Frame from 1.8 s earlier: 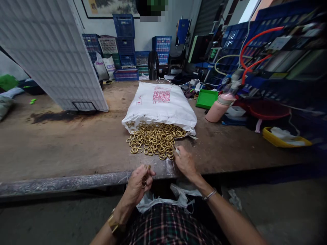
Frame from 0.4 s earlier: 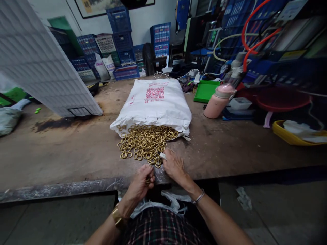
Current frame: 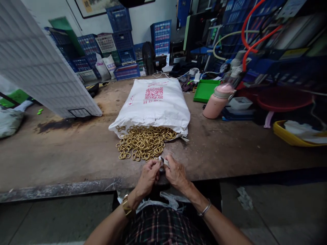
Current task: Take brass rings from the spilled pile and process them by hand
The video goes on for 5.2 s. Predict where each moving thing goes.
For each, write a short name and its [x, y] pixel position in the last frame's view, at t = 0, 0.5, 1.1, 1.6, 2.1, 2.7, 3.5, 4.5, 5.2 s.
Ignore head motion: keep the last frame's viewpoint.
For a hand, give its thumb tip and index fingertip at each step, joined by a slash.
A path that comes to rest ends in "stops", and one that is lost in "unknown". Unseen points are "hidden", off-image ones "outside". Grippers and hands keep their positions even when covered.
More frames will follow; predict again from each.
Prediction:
small white-handled snips: [165, 162] [167, 162] [156, 168] [155, 172] [155, 172] [159, 166] [164, 158] [159, 162] [153, 163]
brass ring: [160, 165] [160, 166] [149, 170] [149, 171] [149, 171] [154, 183] hidden hidden hidden
brass ring: hidden hidden hidden hidden hidden hidden [158, 164] [146, 167] [144, 167]
left hand: [161, 161]/[161, 166] [161, 167]/[163, 173] [146, 172]/[147, 177] [147, 169]/[148, 173] [148, 169]/[147, 176] [149, 184]/[150, 191] [142, 170]/[142, 173] [144, 164]/[143, 168] [144, 164]/[145, 168]
right hand: [166, 164]/[164, 161] [162, 162]/[163, 170] [149, 168]/[151, 174] [156, 174]/[153, 175] [158, 176]/[154, 174] [161, 170]/[160, 167] [160, 157]/[160, 159] [150, 162]/[152, 165] [146, 164]/[150, 171]

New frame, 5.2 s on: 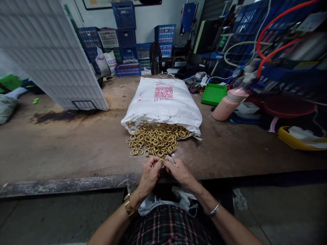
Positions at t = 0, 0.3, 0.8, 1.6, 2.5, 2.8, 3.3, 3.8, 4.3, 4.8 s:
small white-handled snips: [171, 159] [168, 161] [167, 156] [167, 155] [162, 163] [175, 155] [174, 160] [172, 159] [167, 158] [167, 158]
brass ring: hidden hidden hidden hidden hidden [172, 162] [170, 162] [165, 164] [160, 167] [161, 167]
left hand: [164, 160]/[163, 164] [159, 156]/[160, 160] [158, 158]/[157, 162] [157, 161]/[158, 167] [157, 160]/[156, 167] [155, 162]/[156, 169] [152, 160]/[154, 161] [156, 162]/[155, 163] [159, 165]/[161, 161] [160, 168]/[163, 165]
right hand: [163, 160]/[168, 168] [160, 160]/[161, 165] [159, 156]/[162, 163] [159, 156]/[162, 164] [166, 168]/[159, 165] [176, 157]/[173, 156] [172, 162]/[172, 159] [166, 161]/[168, 164] [159, 165]/[161, 165] [158, 166]/[160, 165]

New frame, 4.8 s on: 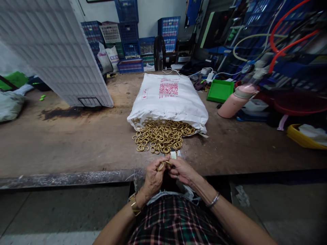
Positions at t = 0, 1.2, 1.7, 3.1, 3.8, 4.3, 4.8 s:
small white-handled snips: [173, 154] [172, 157] [171, 162] [176, 155] [174, 156] [178, 161] [178, 170]
brass ring: hidden hidden hidden [168, 155] [168, 155] [169, 162] [169, 172]
left hand: [167, 164]/[170, 161] [164, 159]/[165, 166] [163, 158]/[165, 165] [160, 185]/[160, 187] [162, 184]/[161, 184] [167, 170]/[164, 166] [168, 172]/[168, 178]
right hand: [165, 162]/[167, 161] [166, 157]/[167, 162] [169, 162]/[167, 165] [173, 156]/[173, 152] [176, 157]/[173, 155] [172, 160]/[170, 162] [171, 170]/[173, 176]

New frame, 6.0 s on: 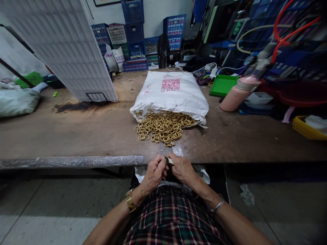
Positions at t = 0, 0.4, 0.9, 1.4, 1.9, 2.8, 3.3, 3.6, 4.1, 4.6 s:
small white-handled snips: [170, 161] [178, 143] [179, 142] [175, 148] [172, 148] [168, 155] [173, 147] [169, 142] [172, 139] [179, 139]
brass ring: [167, 160] hidden hidden hidden hidden hidden hidden [152, 164] [152, 166] [150, 163]
brass ring: hidden [173, 143] [174, 143] [165, 150] [165, 152] [164, 152] [165, 154] [156, 155] [158, 152] [155, 151]
left hand: [168, 160]/[167, 167] [167, 158]/[170, 166] [167, 156]/[166, 160] [164, 148]/[165, 153] [164, 149]/[165, 153] [163, 150]/[162, 155] [163, 154]/[161, 159] [155, 150]/[155, 156] [156, 153]/[158, 153] [154, 149]/[155, 153]
right hand: [174, 164]/[168, 161] [178, 143]/[178, 142] [176, 142]/[175, 143] [167, 150]/[168, 151] [167, 149]/[168, 153] [170, 157]/[167, 158] [174, 150]/[172, 149] [168, 143]/[168, 135] [170, 139]/[169, 138] [175, 138]/[174, 136]

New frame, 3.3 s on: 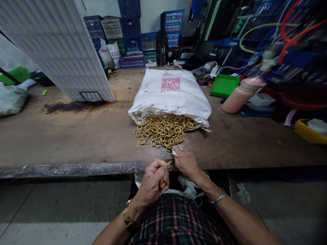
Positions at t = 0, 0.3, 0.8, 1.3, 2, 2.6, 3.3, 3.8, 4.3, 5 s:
small white-handled snips: [174, 152] [171, 147] [174, 143] [181, 144] [169, 152] [177, 149] [172, 151] stops
brass ring: [169, 164] [158, 163] [160, 159] [157, 158] [157, 162] [154, 163] hidden hidden hidden hidden
brass ring: hidden hidden hidden hidden [171, 147] [170, 148] [163, 155] [162, 157] stops
left hand: [166, 165]/[165, 169] [157, 158]/[157, 165] [158, 162]/[160, 160] [156, 157]/[156, 160] [156, 158]/[156, 163] [157, 153]/[156, 158] [162, 153]/[160, 157] [162, 155]/[162, 158] [162, 156]/[161, 161] [162, 156]/[162, 161]
right hand: [176, 156]/[173, 154] [169, 148]/[169, 139] [172, 143]/[170, 143] [177, 143]/[176, 140] [174, 154]/[170, 151] [171, 149]/[171, 154] [163, 152]/[168, 157] [163, 155]/[167, 160] stops

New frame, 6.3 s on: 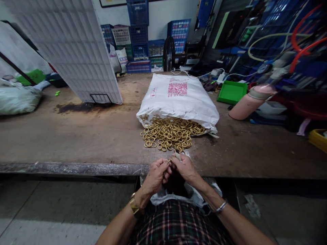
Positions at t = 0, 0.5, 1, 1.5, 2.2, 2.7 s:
small white-handled snips: [178, 156] [179, 155] [176, 158] [176, 157] [171, 163] [168, 154]
brass ring: [169, 161] [169, 161] [168, 161] [168, 162] [167, 161] [160, 162]
left hand: [169, 160]/[170, 165] [166, 160]/[169, 164] [167, 160]/[168, 166] [166, 160]/[166, 166] [166, 159]/[165, 165] [159, 158]/[160, 164]
right hand: [171, 157]/[173, 164] [171, 156]/[174, 162] [168, 158]/[170, 163] [169, 157]/[171, 163] [172, 165]/[168, 165] [172, 156]/[168, 154]

